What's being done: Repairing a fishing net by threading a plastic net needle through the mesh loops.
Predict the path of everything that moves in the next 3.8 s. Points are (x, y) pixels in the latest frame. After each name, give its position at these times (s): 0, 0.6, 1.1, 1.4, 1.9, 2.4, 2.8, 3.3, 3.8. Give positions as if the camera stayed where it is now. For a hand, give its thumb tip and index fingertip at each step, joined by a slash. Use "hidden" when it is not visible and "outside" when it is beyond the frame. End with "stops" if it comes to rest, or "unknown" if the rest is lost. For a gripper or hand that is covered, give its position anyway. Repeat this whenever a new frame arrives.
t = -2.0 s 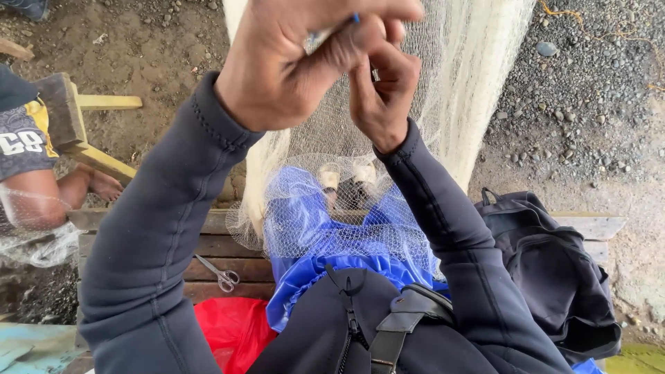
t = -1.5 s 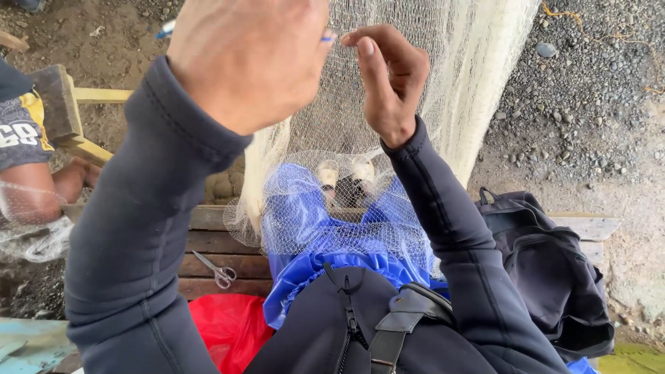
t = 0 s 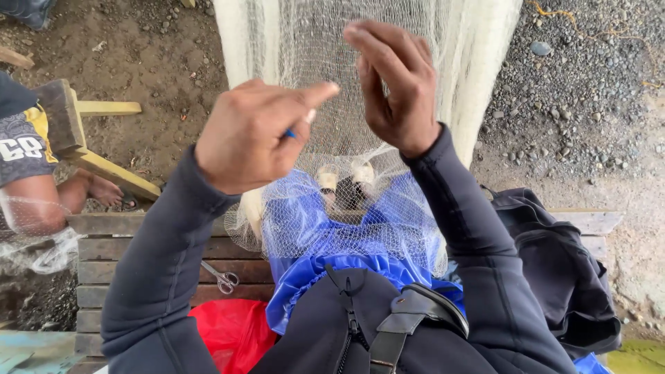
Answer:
blue plastic net needle: (288, 133) (272, 109) (347, 138) (349, 139) (353, 141) (356, 143) (342, 123) (319, 25) outside
white fishing net: (359, 114) (358, 113) (362, 107) (362, 107) (364, 105) (367, 107) (368, 105) (368, 103) (374, 105)
left hand: (305, 116)/(334, 89) (288, 110)/(314, 82) (346, 131)/(368, 98) (362, 149)/(366, 116) (355, 155)/(364, 130) (368, 146)/(374, 120) (346, 127)/(354, 120) (328, 19)/(337, 19) outside/(306, 12)
right hand: (366, 54)/(347, 35) (360, 32)/(328, 12) (377, 36)/(370, 16) (400, 40)/(391, 31) (393, 76)/(406, 52) (397, 68)/(410, 53) (399, 64)/(410, 50) (377, 71)/(391, 65) (383, 73)/(400, 65)

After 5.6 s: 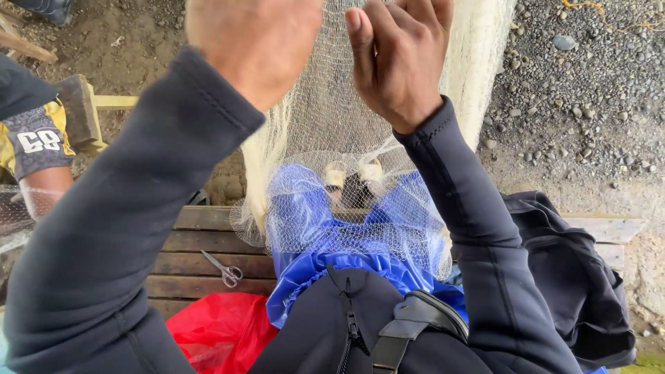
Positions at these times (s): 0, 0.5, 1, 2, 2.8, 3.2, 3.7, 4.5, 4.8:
blue plastic net needle: hidden (302, 14) (294, 38) (252, 67) (347, 105) (339, 111) (334, 115) (337, 128) (286, 149)
white fishing net: (364, 114) (362, 112) (355, 112) (352, 106) (344, 113) (338, 113) (338, 114) (345, 109) (345, 110)
right hand: (355, 15)/(371, 50) (359, 26)/(368, 52) (374, 21)/(373, 48) (338, 44)/(355, 35) (312, 69)/(341, 51) (302, 63)/(318, 35) (307, 61)/(313, 50) (355, 46)/(342, 54) (373, 36)/(356, 51)

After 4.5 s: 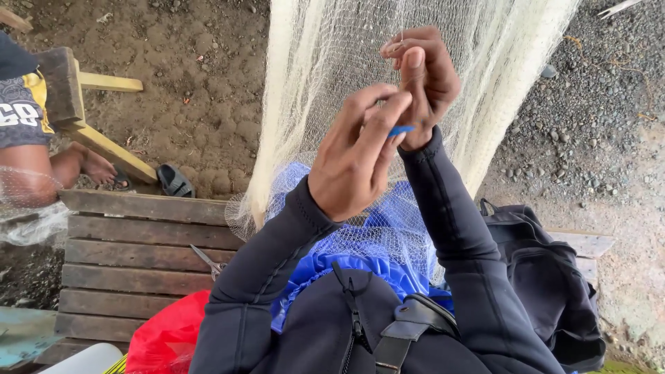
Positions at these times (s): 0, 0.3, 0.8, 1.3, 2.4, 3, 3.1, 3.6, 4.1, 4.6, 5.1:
blue plastic net needle: (391, 132) (340, 148) (342, 34) (366, 50) (387, 75) (366, 64) (367, 64) (370, 72) stops
left hand: (395, 135)/(403, 96) (346, 152)/(361, 107) (348, 8)/(366, 22) (389, 51)/(381, 46) (373, 86)/(382, 77) (382, 54)/(383, 53) (385, 53)/(385, 52) (381, 66)/(383, 66) stops
right hand: (416, 54)/(395, 60) (434, 47)/(409, 59) (423, 36)/(406, 52) (415, 48)/(403, 64) (405, 50)/(394, 59) (398, 58)/(388, 59) (398, 59)/(388, 58) (411, 55)/(396, 56) (410, 59)/(397, 61) (413, 58)/(394, 60) (418, 59)/(398, 55)

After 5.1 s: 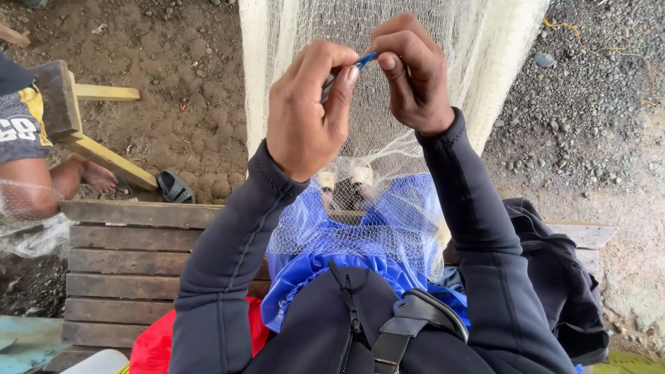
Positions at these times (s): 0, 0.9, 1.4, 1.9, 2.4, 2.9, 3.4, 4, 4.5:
blue plastic net needle: (338, 77) hidden hidden hidden hidden hidden hidden (339, 100) (336, 118)
white fishing net: (374, 114) (374, 121) (368, 124) (367, 124) (367, 126) (363, 125) (365, 124) (371, 112) (375, 107)
left hand: (353, 67)/(356, 70) (379, 20)/(384, 30) unknown
right hand: (387, 59)/(371, 56) (365, 61)/(374, 63) (359, 45)/(375, 60) (353, 40)/(362, 47) (356, 35)/(368, 52) (350, 29)/(360, 45) (356, 42)/(367, 41) (336, 29)/(366, 33) (314, 75)/(329, 42)

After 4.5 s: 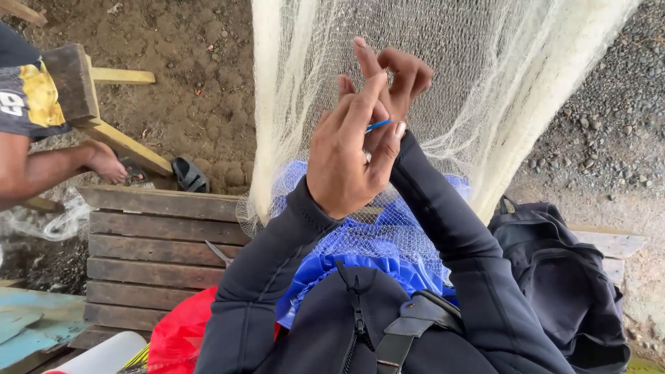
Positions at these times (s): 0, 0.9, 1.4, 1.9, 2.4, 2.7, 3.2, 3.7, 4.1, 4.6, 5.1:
blue plastic net needle: (369, 129) (357, 135) (323, 115) (336, 159) (308, 57) (320, 49) (357, 45) (383, 58) (418, 105) (380, 144) (371, 115)
white fishing net: (410, 114) (412, 118) (410, 121) (404, 121) (395, 123) (399, 122) (404, 119) (405, 115) (406, 118) (405, 113) (406, 122)
left hand: (398, 125)/(383, 76) (363, 121)/(371, 72) (353, 105)/(363, 64) (354, 137)/(369, 102) (367, 62)/(359, 29) (339, 34)/(346, 46) (378, 46)/(366, 45) (410, 85)/(414, 37) (441, 138)/(446, 152) (425, 166)/(447, 169) (382, 100)/(392, 89)
right hand: (345, 77)/(364, 42) (362, 84)/(344, 62) (342, 92)/(354, 63) (403, 68)/(376, 73) (423, 72)/(387, 76) (425, 80)/(389, 77) (440, 69)/(395, 76) (428, 59)/(397, 70) (422, 53)/(394, 81) (406, 57)/(394, 83) (394, 80)/(397, 78)

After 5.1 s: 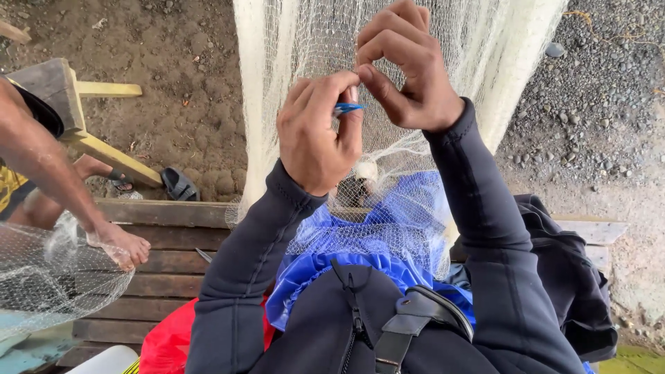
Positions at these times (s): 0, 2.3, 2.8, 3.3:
white fishing net: (374, 114) (383, 129) (379, 132) (383, 136)
right hand: (358, 74)/(364, 74) (353, 60)/(354, 69) (346, 54)/(348, 63) (339, 73)/(348, 73)

